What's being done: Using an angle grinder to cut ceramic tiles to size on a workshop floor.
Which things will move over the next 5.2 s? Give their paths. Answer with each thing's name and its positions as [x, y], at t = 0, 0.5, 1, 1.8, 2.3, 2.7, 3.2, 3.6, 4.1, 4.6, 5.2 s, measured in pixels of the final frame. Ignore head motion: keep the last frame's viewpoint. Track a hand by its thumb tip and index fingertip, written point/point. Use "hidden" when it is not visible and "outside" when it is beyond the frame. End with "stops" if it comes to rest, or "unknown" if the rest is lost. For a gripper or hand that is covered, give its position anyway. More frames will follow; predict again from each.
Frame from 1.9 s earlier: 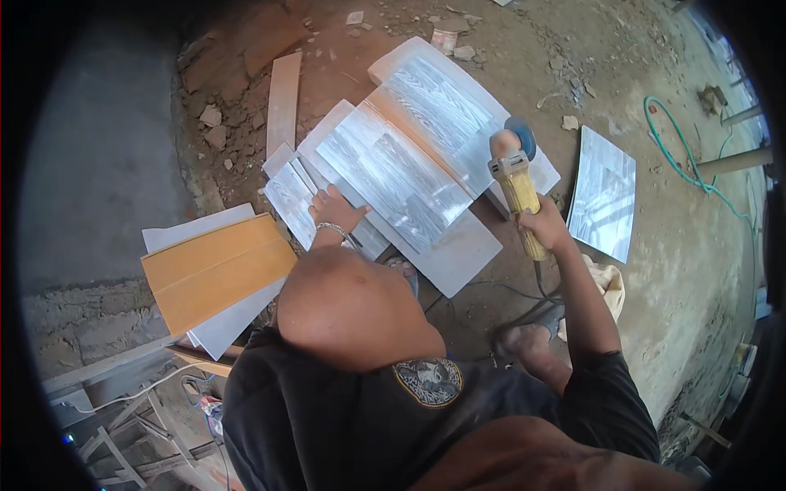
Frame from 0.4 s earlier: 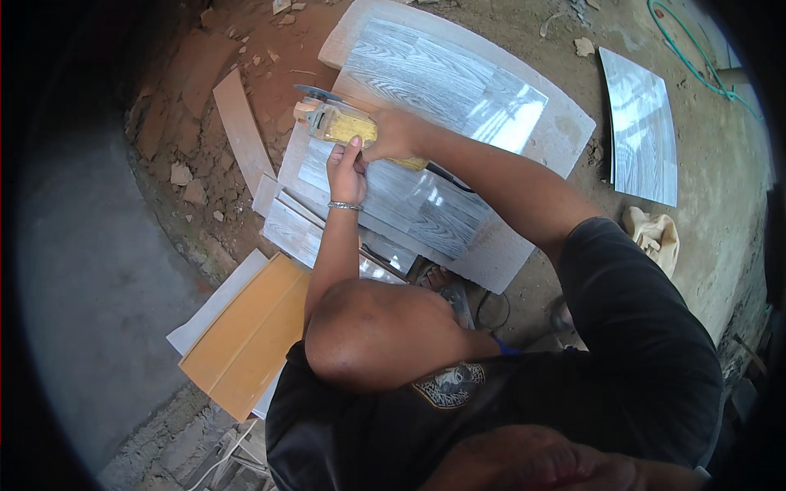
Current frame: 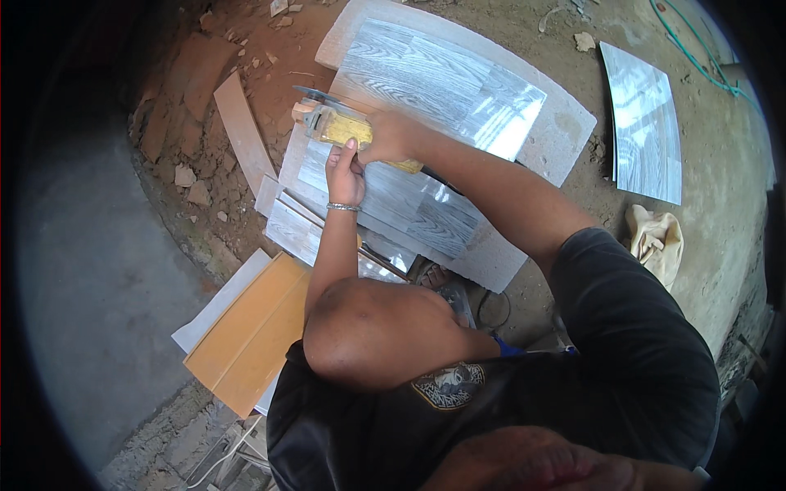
yellow angle grinder: [349, 130] [351, 129] [348, 129] [352, 129] [355, 133] [365, 139] [372, 142] [381, 145] [394, 150] [418, 161] [444, 175]
left hand: [346, 140]/[353, 136] [354, 138]/[349, 153] [349, 142]/[350, 150] [351, 141]/[358, 146] [353, 142]/[363, 141] [363, 147]/[374, 146] [373, 149]/[378, 157] [378, 154]/[389, 152] [395, 158]/[395, 166] [420, 170]/[418, 177] [431, 230]/[418, 210]
right hand: [361, 160]/[374, 134] [365, 160]/[380, 134] [364, 159]/[379, 135] [366, 162]/[384, 138] [368, 161]/[387, 149] [377, 168]/[397, 158] [385, 176]/[403, 152] [396, 176]/[411, 162] [406, 184]/[423, 159] [431, 196]/[446, 173] [457, 209]/[468, 181]

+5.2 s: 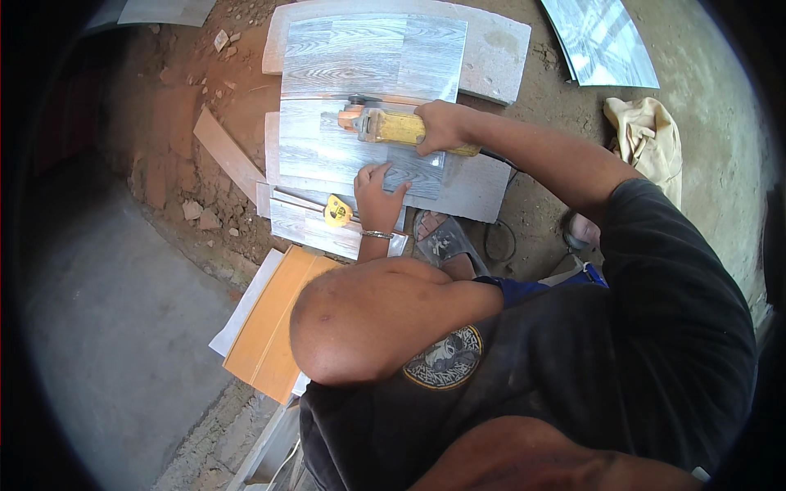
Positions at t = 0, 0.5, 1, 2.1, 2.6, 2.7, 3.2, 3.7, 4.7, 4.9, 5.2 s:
yellow angle grinder: [400, 128] [415, 130] [427, 131] [450, 137] [464, 138] [467, 140] [468, 140] [538, 98] [681, 63] [672, 65] [676, 54]
grey wood-grain tile piece: [373, 56] [373, 56] [373, 56] [373, 56] [373, 56] [373, 56] [373, 56] [373, 56] [388, 50] [384, 52] [350, 54]
left hand: [409, 182]/[392, 167] [413, 190]/[375, 165] [414, 191]/[371, 165] unknown
right hand: [421, 153]/[427, 126] [436, 153]/[443, 128] [449, 155]/[451, 130] [472, 163]/[475, 140] [487, 165]/[489, 142] [488, 167]/[489, 144] [489, 166]/[491, 145] [549, 133]/[545, 120] [675, 77]/[671, 85] [669, 76]/[665, 86] [673, 69]/[667, 77]

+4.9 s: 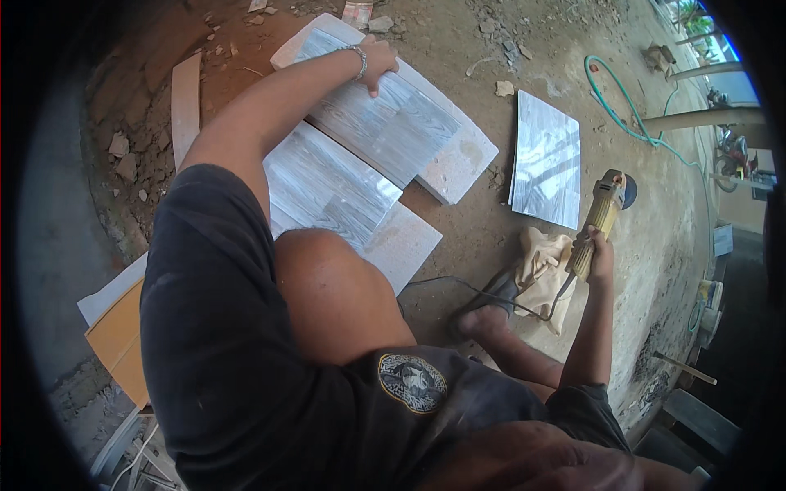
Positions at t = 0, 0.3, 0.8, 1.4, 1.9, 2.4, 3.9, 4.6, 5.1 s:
yellow angle grinder: [601, 218] [609, 211] [607, 196] [574, 179] [565, 176] [498, 124] [499, 123] [294, 98] [288, 107]
grey wood-grain tile piece: [375, 110] [361, 98] [229, 120] [313, 175] stops
left hand: [369, 94]/[385, 73] [341, 71]/[334, 58] [176, 109]/[177, 107] [286, 193]/[281, 185] [281, 186]/[280, 206] [275, 189]/[252, 185] [281, 195]/[234, 159] [274, 118]/[288, 118] [284, 109]/[291, 106]
right hand: [593, 226]/[586, 232] [600, 221]/[591, 226] [598, 206]/[588, 210] [566, 191]/[556, 198] [554, 191]/[548, 194] [491, 148]/[492, 148] [487, 142]/[492, 141] [296, 127]/[315, 110] [286, 136]/[309, 116]

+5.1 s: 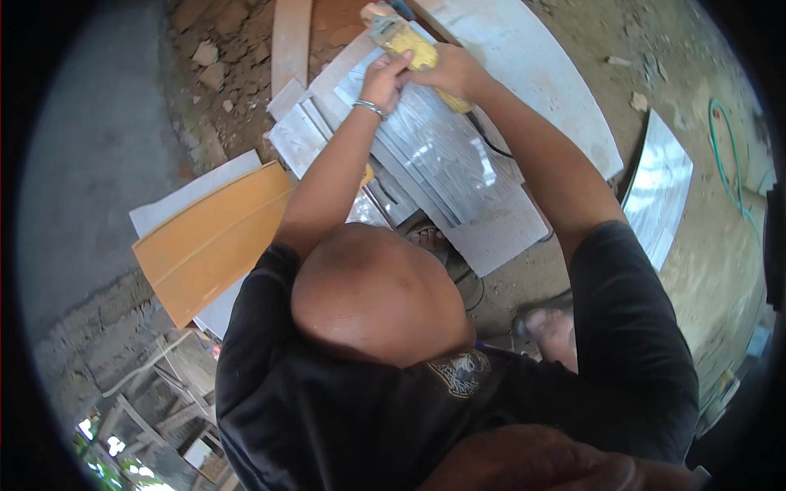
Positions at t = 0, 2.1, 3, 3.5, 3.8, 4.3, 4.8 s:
yellow angle grinder: [413, 50] [404, 61] [404, 60] [405, 62] [408, 64] [405, 67] [408, 72]
left hand: [408, 51]/[414, 49] [396, 63]/[402, 63] [396, 62]/[402, 65] [397, 64]/[402, 68] [401, 67]/[406, 70] [414, 193]/[416, 125] [428, 189]/[418, 123]
right hand: [408, 80]/[433, 65] [396, 95]/[428, 77] [400, 95]/[428, 76] [399, 98]/[431, 79] [404, 100]/[433, 82] [408, 99]/[429, 87] [411, 103]/[432, 93]

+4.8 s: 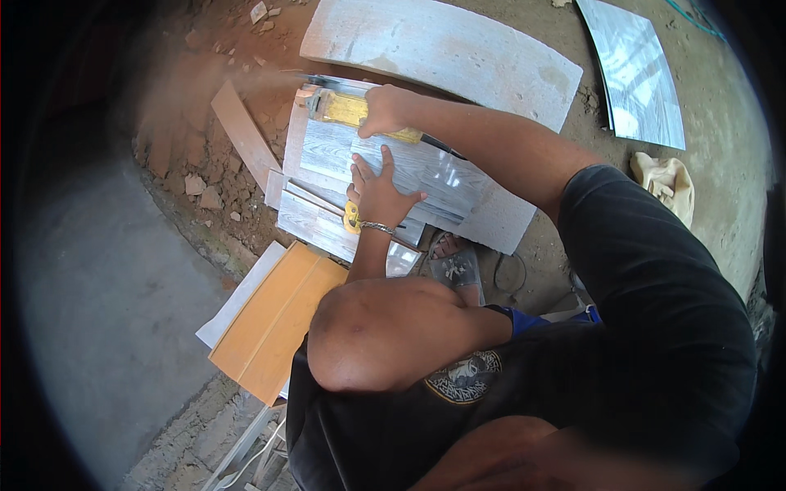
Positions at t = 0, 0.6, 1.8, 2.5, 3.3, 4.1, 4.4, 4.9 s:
yellow angle grinder: [349, 112] [360, 113] [381, 118] [396, 121] [411, 127] [426, 132] [433, 133] [440, 139]
right hand: [366, 136]/[382, 114] [376, 138]/[392, 119] [398, 144]/[411, 123] [414, 150]/[424, 126] [432, 157]/[441, 132] [445, 163]/[454, 136] [450, 164]/[459, 137] [459, 170]/[466, 142]

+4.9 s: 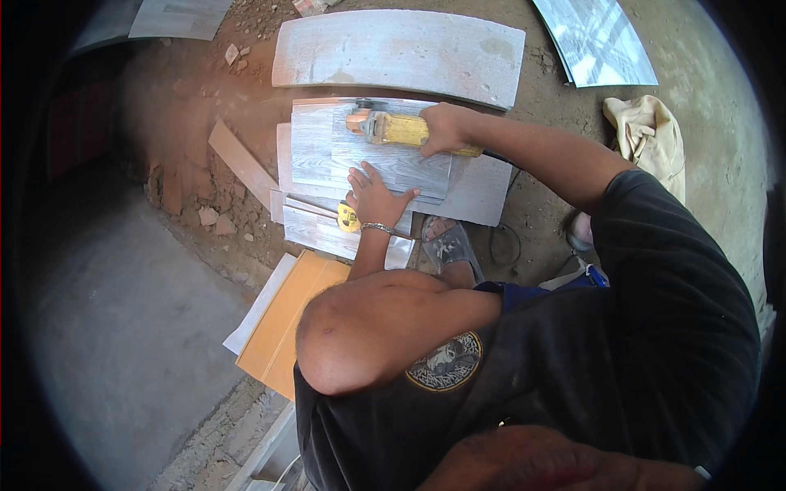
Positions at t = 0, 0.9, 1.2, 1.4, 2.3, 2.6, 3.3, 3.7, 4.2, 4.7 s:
yellow angle grinder: [407, 130] [427, 132] [434, 133] [436, 133] [454, 136] [459, 136] [473, 139] [494, 144] [560, 104] [595, 85]
right hand: [428, 154]/[433, 128] [448, 156]/[452, 132] [454, 158]/[457, 132] [457, 158]/[460, 132] [476, 161]/[478, 140] [482, 162]/[484, 140] [496, 166]/[497, 143] [516, 170]/[517, 148] [572, 142]/[569, 122] [594, 117]/[591, 110]

